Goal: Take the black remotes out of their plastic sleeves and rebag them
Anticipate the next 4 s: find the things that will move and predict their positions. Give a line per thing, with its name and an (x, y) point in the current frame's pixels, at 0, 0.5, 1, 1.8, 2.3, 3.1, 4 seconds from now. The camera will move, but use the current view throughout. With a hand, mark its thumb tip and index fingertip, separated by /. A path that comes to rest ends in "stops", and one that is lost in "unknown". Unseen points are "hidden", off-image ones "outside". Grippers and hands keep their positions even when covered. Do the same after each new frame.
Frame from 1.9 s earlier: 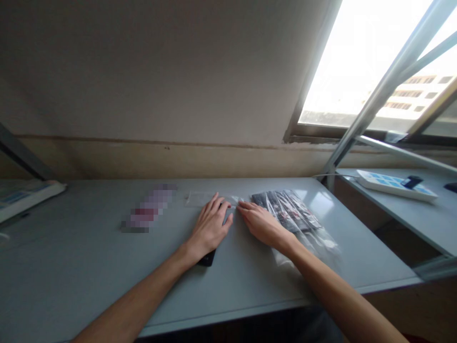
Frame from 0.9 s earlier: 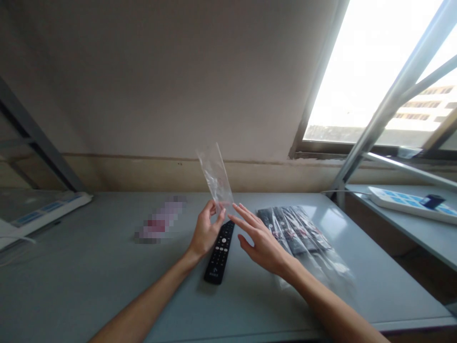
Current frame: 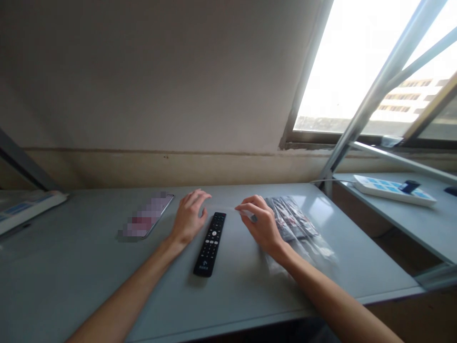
black remote control: (211, 242) (211, 242) (211, 242) (211, 242) (211, 242) (211, 242) (235, 232)
clear plastic sleeve: (225, 207) (220, 220) (222, 216) (238, 194) (219, 188) (189, 199) (209, 210)
left hand: (205, 207)/(212, 200) (222, 221)/(235, 210) (219, 216)/(227, 217) (208, 201)/(207, 207) (224, 211)/(216, 187) (190, 200)/(199, 178) (205, 215)/(224, 198)
right hand: (243, 210)/(236, 212) (230, 224)/(224, 221) (234, 219)/(230, 210) (261, 192)/(260, 196) (245, 206)/(245, 207) (227, 239)/(213, 237) (228, 235)/(226, 240)

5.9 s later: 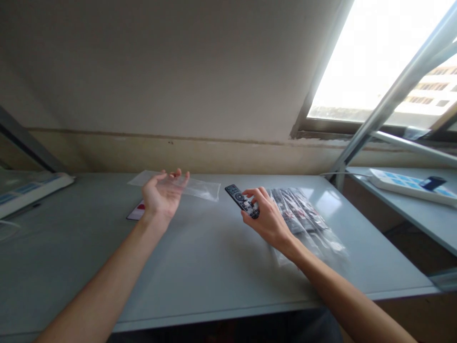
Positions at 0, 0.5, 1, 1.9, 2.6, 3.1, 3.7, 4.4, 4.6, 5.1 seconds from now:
black remote control: (242, 201) (233, 208) (226, 218) (227, 219) (227, 219) (227, 219) (226, 212) (217, 204) (218, 203) (213, 191)
clear plastic sleeve: (175, 186) (176, 182) (176, 186) (178, 186) (178, 186) (178, 185) (190, 184) (185, 176) (193, 181) (199, 177)
left hand: (167, 176)/(163, 174) (194, 180)/(189, 171) (181, 176)/(183, 177) (181, 177)/(183, 178) (180, 177)/(181, 175) (181, 177)/(183, 175) (205, 183)/(203, 173) (210, 187)/(202, 171) (218, 190)/(211, 172) (228, 196)/(221, 173)
right hand: (246, 212)/(243, 196) (239, 222)/(236, 201) (236, 232)/(228, 215) (237, 232)/(226, 219) (238, 233)/(227, 222) (237, 233)/(226, 223) (233, 227)/(230, 217) (233, 212)/(247, 229) (233, 209)/(241, 221) (232, 214)/(241, 218)

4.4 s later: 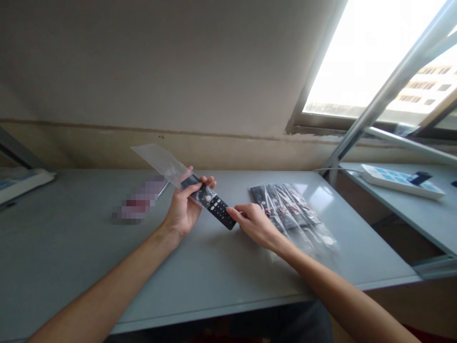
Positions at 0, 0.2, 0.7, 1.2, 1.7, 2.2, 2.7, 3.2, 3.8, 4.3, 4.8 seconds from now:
black remote control: (210, 201) (210, 200) (205, 188) (209, 184) (205, 189) (205, 191) (198, 187) (196, 187) (191, 181) (186, 176) (187, 175)
clear plastic sleeve: (175, 172) (184, 178) (190, 173) (203, 172) (197, 182) (197, 185) (189, 181) (186, 181) (196, 184) stops
left hand: (202, 183)/(194, 167) (211, 186)/(203, 168) (220, 193)/(214, 169) (228, 204)/(232, 181) (207, 179)/(208, 173) (212, 184)/(206, 179) (208, 181)/(200, 177) (205, 180)/(198, 178) (214, 187)/(209, 182) (213, 187)/(209, 183) (209, 187)/(208, 181)
right hand: (226, 209)/(240, 226) (226, 206)/(234, 218) (224, 211)/(235, 215) (228, 206)/(224, 211) (230, 208)/(233, 200) (234, 213)/(237, 198) (236, 205)/(239, 193) (236, 205)/(241, 193) (238, 208)/(235, 189) (232, 221)/(226, 183) (230, 214)/(221, 194)

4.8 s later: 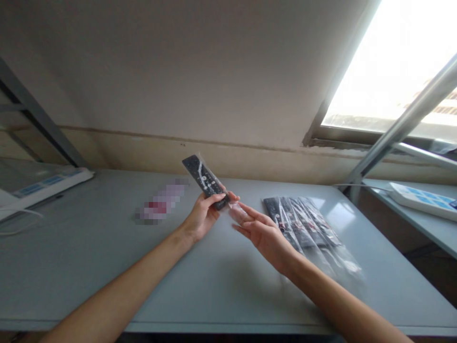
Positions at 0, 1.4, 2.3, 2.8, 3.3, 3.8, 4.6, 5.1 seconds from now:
black remote control: (206, 182) (228, 202) (243, 217) (253, 208) (254, 206) (249, 214) (262, 219) (265, 220)
clear plastic sleeve: (214, 190) (230, 217) (238, 230) (246, 218) (248, 214) (246, 231) (265, 237) (269, 236)
left hand: (226, 195)/(225, 189) (238, 206)/(235, 198) (246, 223)/(254, 201) (252, 225)/(256, 219) (251, 224)/(251, 214) (256, 230)/(245, 198) (245, 230)/(256, 222) (239, 228)/(259, 221)
right hand: (245, 225)/(236, 203) (239, 218)/(241, 233) (249, 212)/(247, 214) (261, 200)/(259, 207) (272, 192)/(271, 194) (250, 216)/(247, 204) (261, 218)/(257, 216) (272, 196)/(269, 196)

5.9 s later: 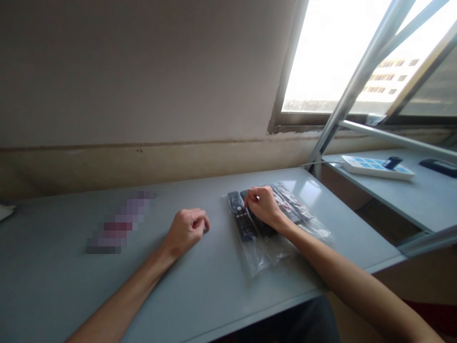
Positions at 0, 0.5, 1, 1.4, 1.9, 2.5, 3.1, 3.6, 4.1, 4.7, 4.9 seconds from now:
black remote control: (241, 215) (241, 215) (241, 215) (241, 215) (240, 216) (239, 223) (250, 243) (251, 247) (241, 220) (238, 209) (230, 201)
clear plastic sleeve: (246, 231) (246, 231) (246, 231) (246, 231) (245, 233) (245, 241) (259, 258) (258, 261) (236, 230) (236, 212) (227, 203)
left hand: (202, 224)/(205, 233) (199, 227)/(190, 229) (198, 220)/(194, 224) (199, 214)/(213, 206) (200, 231)/(209, 233) (204, 234)/(214, 235) (206, 237)/(218, 237) (205, 238)/(218, 238) (215, 214)/(222, 201) (229, 228)/(230, 216) (214, 209)/(212, 216)
right hand: (251, 202)/(258, 204) (259, 197)/(270, 191) (256, 196)/(255, 189) (260, 199)/(255, 193) (232, 207)/(228, 188) (228, 207)/(221, 193) (234, 207)/(226, 198) (226, 224)/(223, 215) (244, 185)/(245, 181) (256, 177)/(266, 178) (256, 179)/(258, 183)

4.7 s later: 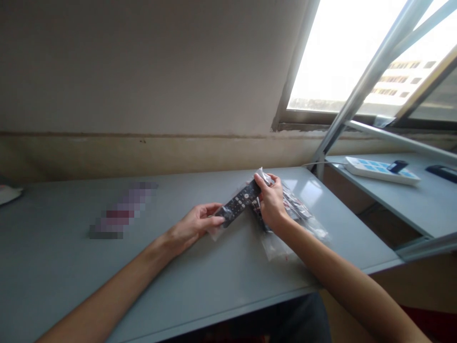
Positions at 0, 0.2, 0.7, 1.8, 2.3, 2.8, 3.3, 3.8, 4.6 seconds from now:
black remote control: (237, 203) (230, 195) (221, 192) (211, 189) (216, 196) (190, 199) (191, 216) (204, 232) (206, 246)
clear plastic sleeve: (235, 206) (227, 197) (222, 192) (242, 167) (274, 171) (265, 171) (258, 177) stops
left hand: (227, 220)/(229, 210) (214, 201)/(211, 208) (199, 195)/(199, 193) (205, 195)/(203, 191) (210, 198)/(211, 195) (203, 190)/(198, 192) (210, 200)/(201, 197) (217, 209)/(208, 197) (207, 201)/(199, 215)
right hand: (257, 173)/(267, 174) (256, 174)/(258, 179) (250, 179)/(250, 176) (259, 167)/(254, 173) (269, 165)/(266, 169) (261, 173)/(261, 178) (255, 176)/(254, 185) stops

